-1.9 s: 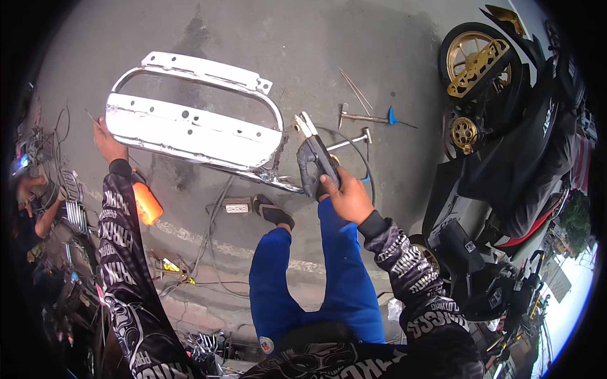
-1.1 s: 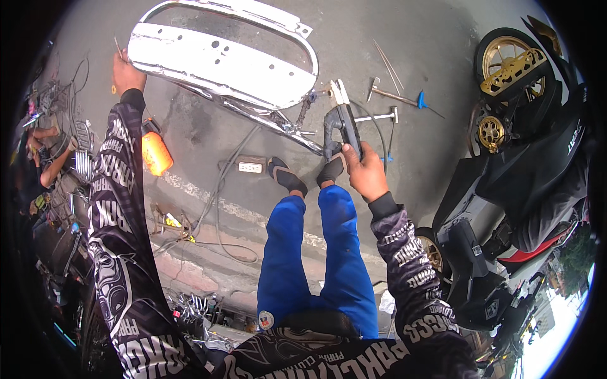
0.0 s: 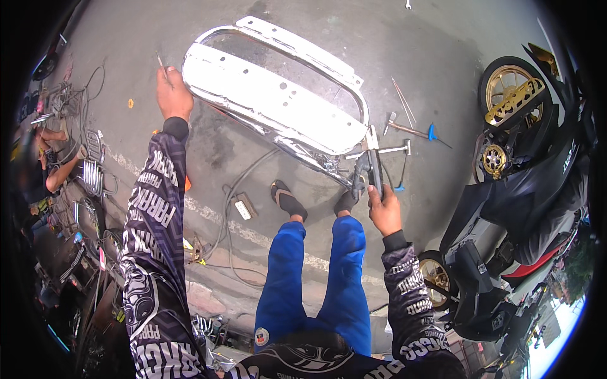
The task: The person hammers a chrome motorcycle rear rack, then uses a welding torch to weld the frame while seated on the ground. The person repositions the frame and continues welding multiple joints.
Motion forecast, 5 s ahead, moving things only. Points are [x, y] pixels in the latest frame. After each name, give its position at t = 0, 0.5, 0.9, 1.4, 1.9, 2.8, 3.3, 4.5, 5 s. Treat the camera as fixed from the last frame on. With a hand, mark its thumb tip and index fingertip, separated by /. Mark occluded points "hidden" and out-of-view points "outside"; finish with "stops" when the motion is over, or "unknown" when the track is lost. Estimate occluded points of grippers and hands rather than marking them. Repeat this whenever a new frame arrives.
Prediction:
chrome motorcycle rear rack: [275, 99] [280, 95] [269, 102] [263, 126] [264, 110] [272, 165] [278, 155] [270, 153] [274, 153]
welding electrode holder: [371, 163] [372, 165] [385, 205] [396, 215] [416, 214] [329, 176] [327, 170] [378, 195] [377, 191]
thin spare welding rod: [162, 66] [168, 59] hidden hidden hidden [186, 236] [217, 112] [198, 127] [179, 144]
left hand: [172, 68]/[174, 69] [176, 66]/[176, 68] [183, 97]/[180, 67] [178, 128]/[166, 107] [204, 169]/[184, 164] [201, 232]/[194, 225] [230, 118]/[219, 129] [222, 141]/[207, 126] [225, 136]/[207, 126]
right hand: [371, 187]/[373, 194] [366, 191]/[367, 193] [371, 230]/[370, 229] [385, 234]/[382, 235] [395, 238]/[397, 229] [277, 183]/[309, 172] [283, 184]/[305, 174] [381, 233]/[364, 232] [380, 234]/[362, 227]

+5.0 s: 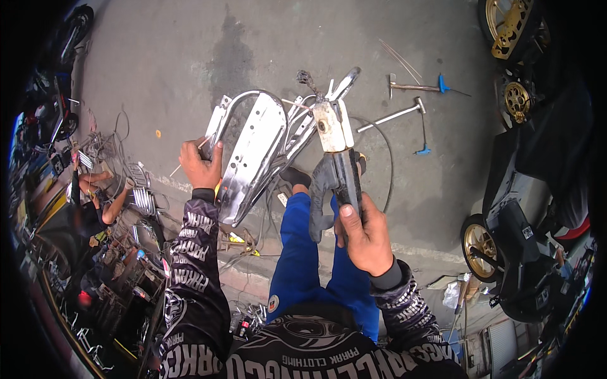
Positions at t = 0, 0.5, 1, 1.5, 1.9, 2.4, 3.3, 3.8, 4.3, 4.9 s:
welding electrode holder: [338, 163] [328, 157] [325, 155] [320, 153] stops
right hand: [341, 206]/[334, 200] [332, 198]/[337, 203] [330, 199]/[336, 206] [327, 197]/[334, 202] [325, 194]/[331, 197] stops

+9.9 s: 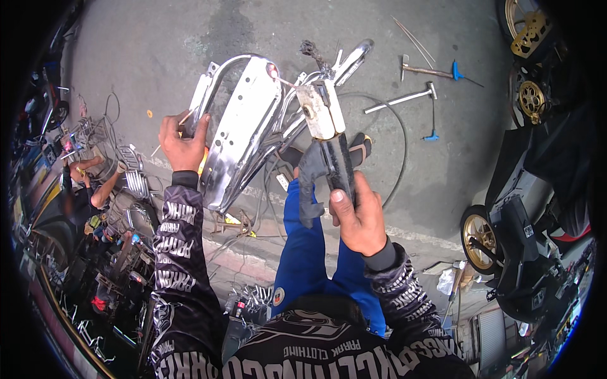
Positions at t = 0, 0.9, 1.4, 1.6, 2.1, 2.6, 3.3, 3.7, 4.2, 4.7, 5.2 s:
welding electrode holder: [328, 146] [326, 145] [324, 145] [324, 144] [323, 143] [323, 143] [324, 144] [323, 143] [324, 144] [322, 144] [338, 157]
right hand: [330, 192]/[337, 183] [329, 190]/[335, 181] [328, 191]/[335, 183] [327, 191]/[334, 183] [327, 189]/[335, 183] [327, 189]/[334, 182] [327, 190]/[334, 184] [326, 189]/[334, 183] [326, 188]/[335, 185] [325, 188]/[334, 182] [320, 202]/[330, 178]

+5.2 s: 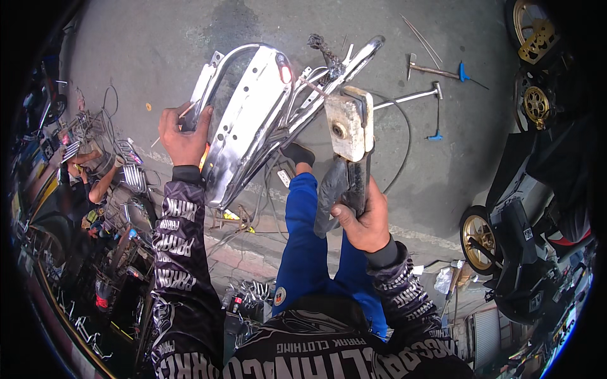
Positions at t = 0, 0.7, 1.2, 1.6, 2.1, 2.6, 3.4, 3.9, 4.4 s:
chrome motorcycle rear rack: [250, 116] [280, 125] [278, 124] [232, 117] [228, 125] [236, 128] [219, 129] [218, 131] [222, 138]
welding electrode holder: [349, 156] [377, 187] [389, 205] [367, 198] [380, 204] [305, 174] [229, 220] [266, 209] [276, 172]
thin spare welding rod: [174, 125] [197, 103] [216, 88] [171, 105] [172, 129] [181, 133] [160, 128] [167, 129] [175, 152]
left hand: [210, 109]/[191, 106] [242, 112]/[221, 113] [245, 103]/[236, 98] [199, 110]/[194, 110] [196, 126]/[192, 126] [189, 129]/[193, 133] [184, 127]/[170, 131] [188, 128]/[175, 132] [192, 152]/[188, 150]
right hand: [331, 203]/[340, 177] [356, 211]/[359, 201] [366, 222]/[369, 216] [353, 223]/[358, 214] [368, 230]/[370, 226] [298, 213]/[300, 207] [242, 254]/[253, 238] [272, 246]/[283, 237] [275, 213]/[281, 210]

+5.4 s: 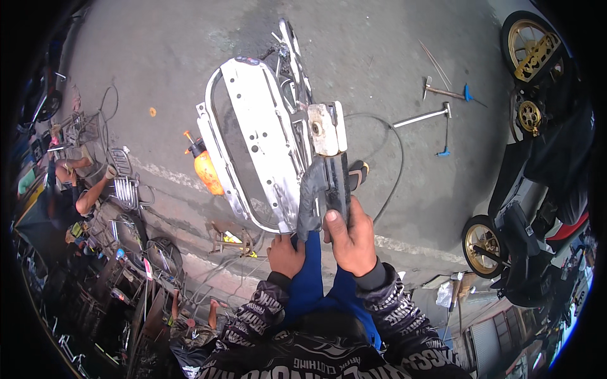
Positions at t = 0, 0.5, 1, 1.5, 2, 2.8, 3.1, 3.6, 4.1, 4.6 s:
welding electrode holder: [328, 165] [316, 173] [312, 166] stops
left hand: [303, 237]/[287, 225] [329, 228]/[333, 212] [303, 201]/[324, 185] [295, 196]/[316, 178] [294, 193]/[317, 175] [293, 190]/[316, 171] [292, 191]/[316, 172] [293, 190]/[318, 171] stops
right hand: [325, 211]/[330, 208] [317, 220]/[319, 205] [312, 212]/[326, 180] [309, 212]/[314, 204] stops

